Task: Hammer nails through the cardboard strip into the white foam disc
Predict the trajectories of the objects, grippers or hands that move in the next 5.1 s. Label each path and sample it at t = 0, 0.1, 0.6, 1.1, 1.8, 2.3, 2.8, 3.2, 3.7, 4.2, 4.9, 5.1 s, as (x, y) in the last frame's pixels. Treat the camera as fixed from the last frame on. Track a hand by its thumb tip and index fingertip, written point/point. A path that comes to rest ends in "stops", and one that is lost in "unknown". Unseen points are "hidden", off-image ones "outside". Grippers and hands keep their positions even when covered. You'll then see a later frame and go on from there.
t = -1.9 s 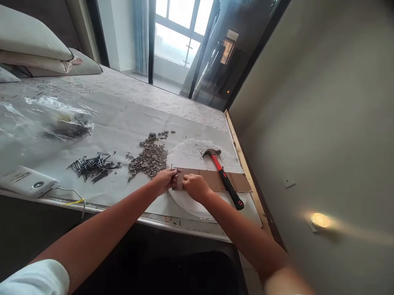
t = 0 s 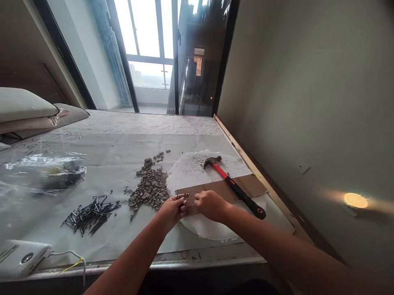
right hand: (202, 207)/(199, 209) (201, 205)/(199, 208) (199, 205)/(200, 207) (188, 192)/(188, 195) (206, 208)/(204, 210) (204, 204)/(204, 205) (202, 204)/(203, 203) (202, 201)/(203, 202) (198, 184)/(196, 186) (205, 200)/(205, 205) (207, 204)/(208, 206) (206, 204)/(207, 207)

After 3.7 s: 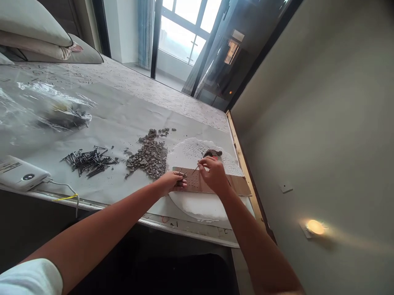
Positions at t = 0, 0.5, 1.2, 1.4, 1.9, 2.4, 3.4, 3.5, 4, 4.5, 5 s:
right hand: (198, 167)/(195, 168) (197, 183)/(195, 187) (197, 186)/(197, 189) (197, 187)/(197, 189) (199, 183)/(198, 185) (186, 178)/(184, 179) (199, 186)/(198, 187) stops

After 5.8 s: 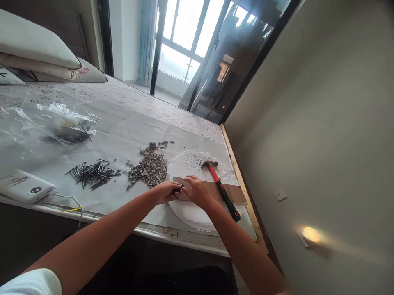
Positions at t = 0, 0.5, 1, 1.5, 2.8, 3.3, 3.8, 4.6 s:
claw hammer with red and black handle: (219, 183) (219, 183) (219, 183) (219, 181) (214, 195) (217, 202) (208, 218) (206, 229)
small bunch of dark nails: (177, 190) (147, 186) (142, 192) (136, 198) stops
single dark nail: hidden hidden hidden (150, 181) (180, 190) (179, 190) (178, 195) (179, 194)
left hand: (183, 186)/(182, 188) (148, 187)/(151, 188) (140, 196)/(140, 200) (155, 180)/(151, 186) (182, 189)/(178, 195) (182, 190)/(177, 197) (179, 195)/(177, 200) (180, 196)/(176, 201)
right hand: (184, 188)/(182, 182) outside (208, 250)/(202, 245) (227, 204)/(230, 201) (221, 239)/(222, 233) (224, 254)/(226, 247) (222, 287)/(227, 280) outside

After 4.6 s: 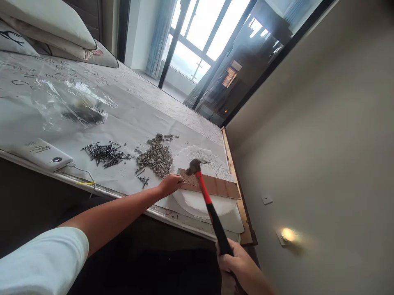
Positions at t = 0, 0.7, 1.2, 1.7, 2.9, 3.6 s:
right hand: (220, 263)/(223, 258) (219, 265)/(221, 260) (221, 267)/(221, 260) (221, 264)/(222, 258) (218, 271)/(219, 262) (222, 270)/(220, 261)

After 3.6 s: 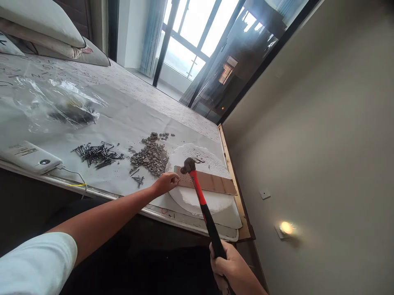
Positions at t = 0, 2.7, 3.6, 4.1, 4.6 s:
claw hammer with red and black handle: (204, 207) (222, 207) (219, 208) (220, 206) (215, 201)
left hand: (177, 182)/(179, 181) (186, 178)/(180, 184) (186, 176)/(179, 181) (185, 177)/(178, 182) (183, 181)/(177, 185)
right hand: (216, 267)/(214, 259) (238, 254)/(240, 250) (236, 261)/(233, 255) (237, 261)/(235, 255) (232, 256)/(232, 251)

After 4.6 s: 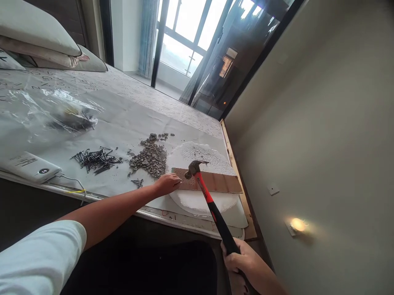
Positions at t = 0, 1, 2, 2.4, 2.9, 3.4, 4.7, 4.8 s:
claw hammer with red and black handle: (211, 205) (212, 204) (214, 203) (212, 203) (205, 211) (213, 202) (196, 216) (194, 218)
left hand: (181, 183)/(175, 188) (183, 183)/(179, 185) (184, 183)/(179, 186) (183, 183)/(179, 186) (183, 184)/(179, 187) (183, 184)/(179, 187) (175, 172)/(172, 178) (177, 171)/(175, 178)
right hand: (229, 265)/(230, 259) (226, 269)/(225, 261) (222, 267)/(222, 262) (222, 270)/(223, 263) (219, 271)/(222, 266) (221, 268)/(221, 260) (208, 275)/(209, 266) (203, 278)/(203, 267)

